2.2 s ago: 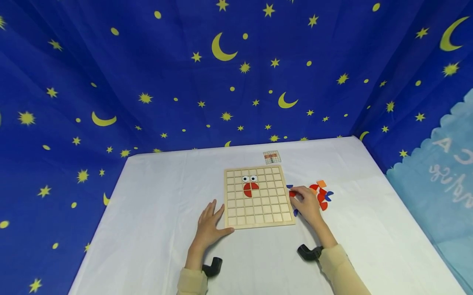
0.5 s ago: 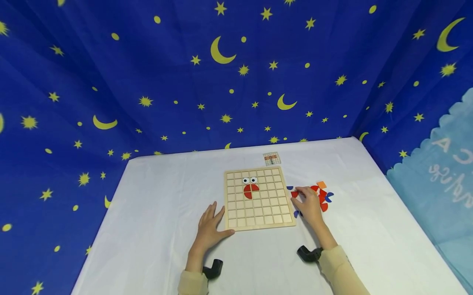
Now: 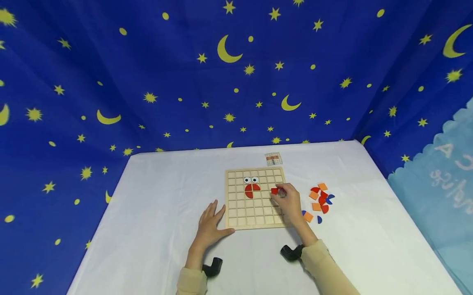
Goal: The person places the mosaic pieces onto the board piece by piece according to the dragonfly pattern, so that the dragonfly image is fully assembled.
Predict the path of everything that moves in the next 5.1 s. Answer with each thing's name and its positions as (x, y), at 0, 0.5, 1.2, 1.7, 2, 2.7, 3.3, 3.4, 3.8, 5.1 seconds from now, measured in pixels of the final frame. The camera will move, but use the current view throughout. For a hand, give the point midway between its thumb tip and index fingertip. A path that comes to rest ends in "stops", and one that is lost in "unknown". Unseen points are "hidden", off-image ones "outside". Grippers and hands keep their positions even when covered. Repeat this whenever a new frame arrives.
red quarter-circle piece: (275, 191) (257, 193) stops
orange square piece: (313, 195) (313, 195) (313, 195) (313, 195) (313, 195) (313, 195) (311, 194) (309, 194) (304, 194) (263, 188)
right hand: (272, 190) (253, 192) (257, 191) (259, 190) (275, 183) (311, 194) (310, 193) (308, 192) (301, 192) (260, 185)

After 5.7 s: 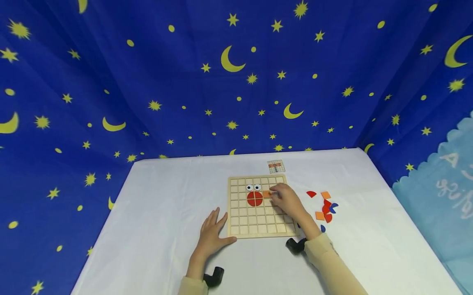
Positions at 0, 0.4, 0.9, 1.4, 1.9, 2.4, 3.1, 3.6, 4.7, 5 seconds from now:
orange square piece: (319, 216) (319, 216) (319, 217) (308, 210) (277, 207) (267, 203) stops
orange square piece: (326, 195) (326, 195) (326, 195) (326, 195) (326, 195) (326, 195) (326, 195) (325, 195) (273, 193) (250, 196)
right hand: (268, 193) (303, 206) (315, 217) (303, 209) (273, 206) (263, 204) (274, 194) (323, 193) (268, 190) (248, 193)

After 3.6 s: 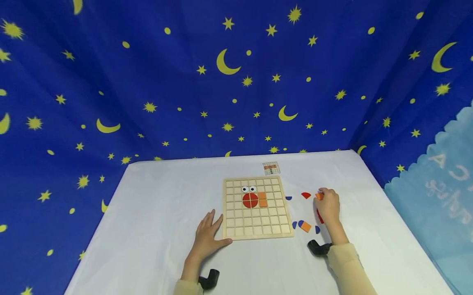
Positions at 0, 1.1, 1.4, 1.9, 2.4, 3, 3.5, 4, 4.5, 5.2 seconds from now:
orange square piece: (319, 196) (268, 194) (246, 197) (236, 198) stops
orange square piece: (306, 227) (306, 227) (306, 227) (306, 227) (306, 227) (306, 227) (306, 227) (306, 226) (306, 224) (254, 204)
right hand: (318, 194) (264, 191) (244, 195) (233, 197) (233, 196) (247, 194) (294, 212) (307, 226) (305, 224) (254, 204)

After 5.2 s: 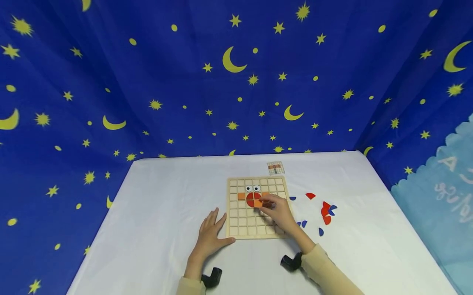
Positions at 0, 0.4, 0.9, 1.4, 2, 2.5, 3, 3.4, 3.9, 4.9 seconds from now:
orange square piece: (258, 203) (243, 200) (242, 203) stops
red quarter-circle piece: (310, 196) (310, 196) (310, 196) (310, 196) (310, 196) (310, 195) (305, 193) (278, 192) (275, 194) (274, 195)
right hand: (258, 204) (243, 201) (240, 203) (240, 203) (267, 193) (309, 194) (300, 193) (274, 191) (269, 193) (325, 203)

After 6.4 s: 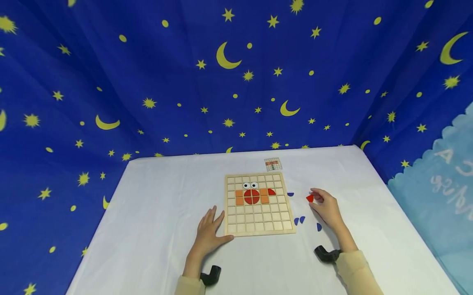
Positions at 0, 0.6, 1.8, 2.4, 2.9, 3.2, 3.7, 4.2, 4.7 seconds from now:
red quarter-circle piece: (310, 198) (298, 200) (302, 205) (307, 204) (307, 208) (305, 207) (292, 200) (277, 200) (274, 199)
right hand: (310, 195) (297, 198) (299, 205) (303, 201) (304, 206) (302, 206) (287, 200) (271, 198) (270, 198)

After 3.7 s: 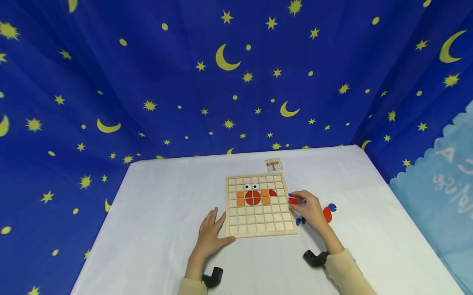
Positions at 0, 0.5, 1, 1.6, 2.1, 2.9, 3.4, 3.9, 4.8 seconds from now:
red quarter-circle piece: (293, 201) (278, 200) stops
red quarter-circle piece: (326, 211) (326, 211) (326, 211) (326, 211) (326, 211) (321, 208) (321, 208) (303, 206) (312, 212)
red quarter-circle piece: (328, 217) (328, 217) (328, 217) (329, 216) (329, 215) (326, 215) (325, 213) (310, 208) (322, 206)
right hand: (288, 201) (272, 199) (271, 199) (304, 201) (327, 214) (322, 213) (320, 210) (299, 207) (321, 209)

